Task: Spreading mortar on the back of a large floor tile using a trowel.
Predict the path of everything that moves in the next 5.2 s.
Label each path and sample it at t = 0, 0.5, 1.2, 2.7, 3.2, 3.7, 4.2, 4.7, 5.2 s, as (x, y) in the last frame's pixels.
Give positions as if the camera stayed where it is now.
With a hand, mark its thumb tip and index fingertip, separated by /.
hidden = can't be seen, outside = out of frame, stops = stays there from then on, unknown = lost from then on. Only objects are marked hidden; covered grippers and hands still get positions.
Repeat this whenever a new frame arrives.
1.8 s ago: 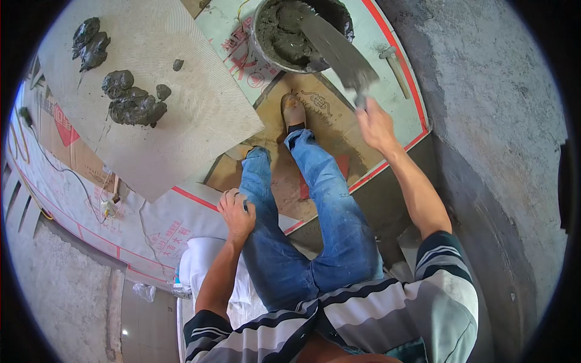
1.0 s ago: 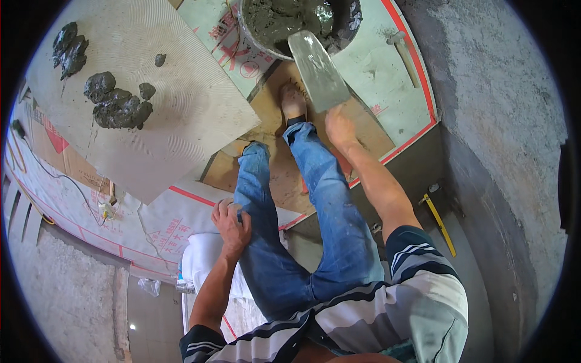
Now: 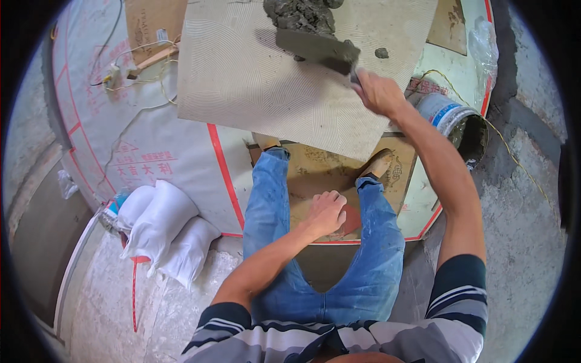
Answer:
metal trowel with wooden handle: (329, 54) outside (314, 75) outside outside (293, 44) outside (263, 37) (262, 40)
left hand: (342, 213)/(342, 204) (342, 200)/(345, 185) (348, 227)/(357, 213) (346, 169)/(347, 150) (351, 164)/(349, 145) (364, 176)/(363, 154) (360, 163)/(356, 147) (367, 165)/(364, 144) (366, 160)/(364, 139)
right hand: (357, 85)/(366, 78) outside/(361, 4) (324, 99)/(320, 108) outside outside/(377, 1) (310, 58)/(315, 73) outside (284, 37)/(299, 43) (284, 41)/(283, 26)

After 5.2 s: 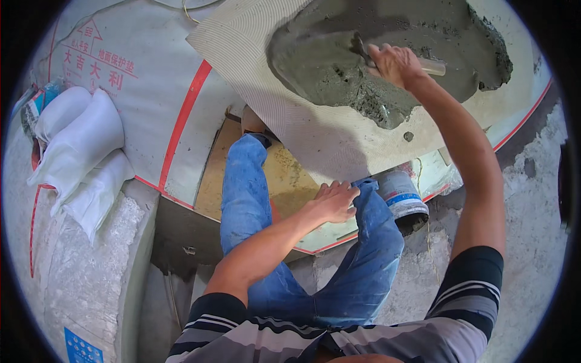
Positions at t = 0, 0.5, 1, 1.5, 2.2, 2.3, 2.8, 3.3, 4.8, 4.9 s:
metal trowel with wooden handle: (350, 45) (295, 48) (401, 13) (357, 23) (480, 68) (481, 62) (387, 7) (337, 22) outside outside
right hand: (367, 69)/(379, 56) (311, 71)/(319, 84) (406, 29)/(417, 37) (380, 44)/(381, 54) (484, 80)/(473, 87) (483, 71)/(467, 71) (405, 26)/(410, 35) (372, 41)/(380, 45) outside/(369, 15) (343, 8)/(359, 22)

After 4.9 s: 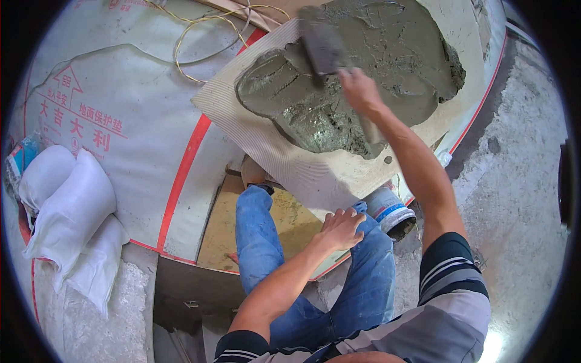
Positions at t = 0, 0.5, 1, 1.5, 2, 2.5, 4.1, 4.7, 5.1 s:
metal trowel with wooden handle: (327, 51) (327, 72) (357, 83) (245, 65) (307, 94) (336, 74) (292, 94) (250, 76) (244, 147)
right hand: (336, 68)/(346, 76) (334, 101)/(344, 97) (366, 111)/(374, 109) (264, 73)/(280, 70) (320, 118)/(329, 111) (343, 99)/(350, 99) (306, 111)/(319, 104) (256, 93)/(271, 79) (275, 161)/(284, 148)

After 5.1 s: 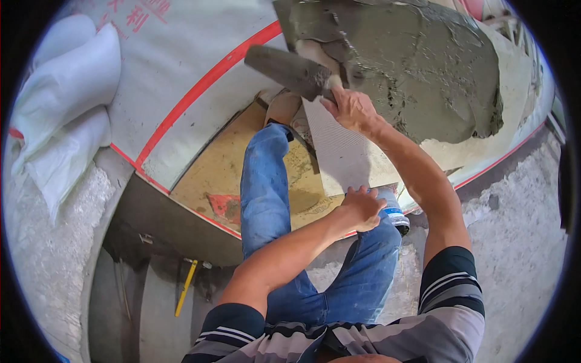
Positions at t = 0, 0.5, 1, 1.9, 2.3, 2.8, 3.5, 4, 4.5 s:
metal trowel with wooden handle: (300, 74) (358, 81) (408, 53) (407, 118) (389, 143) (354, 126) (431, 149) (420, 83) (455, 106)
left hand: (375, 220)/(379, 206) (363, 222)/(366, 209) (358, 222)/(362, 209) (352, 222)/(354, 209) (345, 225)/(347, 213) (337, 227)/(338, 216) (340, 225)/(342, 215) (348, 224)/(348, 213) (355, 218)/(355, 207)
right hand: (325, 102)/(338, 95) (361, 95)/(370, 95) (413, 72)/(417, 77) (400, 142)/(407, 142) (383, 166)/(385, 170) (352, 155)/(350, 155) (430, 155)/(432, 161) (413, 105)/(409, 104) (460, 113)/(460, 117)

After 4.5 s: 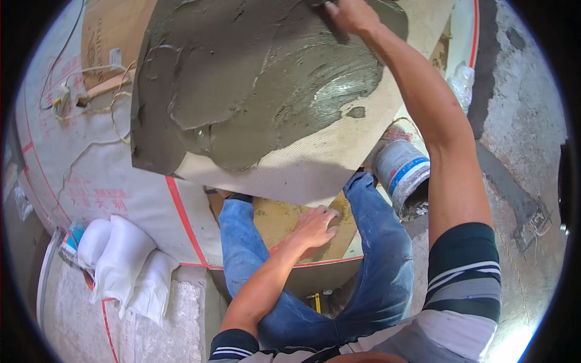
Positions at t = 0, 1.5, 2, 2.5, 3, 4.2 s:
metal trowel with wooden handle: (320, 7) (255, 50) (264, 104) (222, 167) (313, 152) (201, 153)
left hand: (334, 230)/(335, 216) (340, 236)/(341, 220) (315, 246)/(320, 227) (273, 271)/(277, 259) (241, 282)/(246, 271) (224, 243)/(235, 236)
right hand: (331, 6)/(345, 6) (282, 63)/(285, 56) (293, 123)/(292, 120) (236, 194)/(248, 188) (298, 177)/(307, 177) (221, 165)/(233, 153)

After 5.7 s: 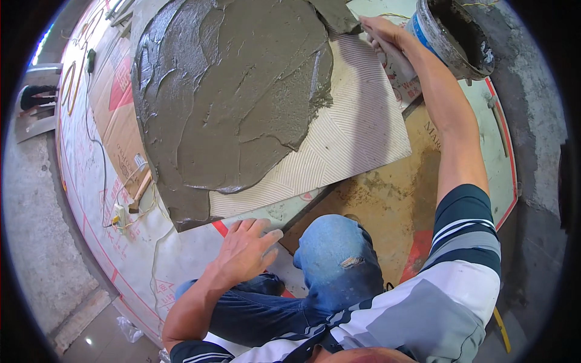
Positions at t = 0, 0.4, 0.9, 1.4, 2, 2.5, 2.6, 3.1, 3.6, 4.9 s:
metal trowel with wooden handle: (343, 20) (319, 86) (379, 43) (259, 131) (317, 101) (260, 146) (263, 131) (210, 199) (336, 78) (315, 150)
left hand: (274, 253)/(279, 234) (284, 251)/(291, 235) (285, 264)/(294, 246) (281, 271)/(290, 255) (283, 275)/(290, 261) (262, 285)/(265, 272) (258, 286)/(261, 274) (255, 296)/(260, 283) (258, 291)/(266, 274) (292, 257)/(301, 240)
right hand: (359, 18)/(363, 32) (352, 94)/(361, 90) (395, 55)/(399, 69) (286, 130)/(300, 125) (342, 111)/(348, 124) (279, 169)/(295, 158) (280, 149)/(298, 144) (227, 199)/(240, 185) (344, 97)/(360, 101) (351, 160)/(361, 153)

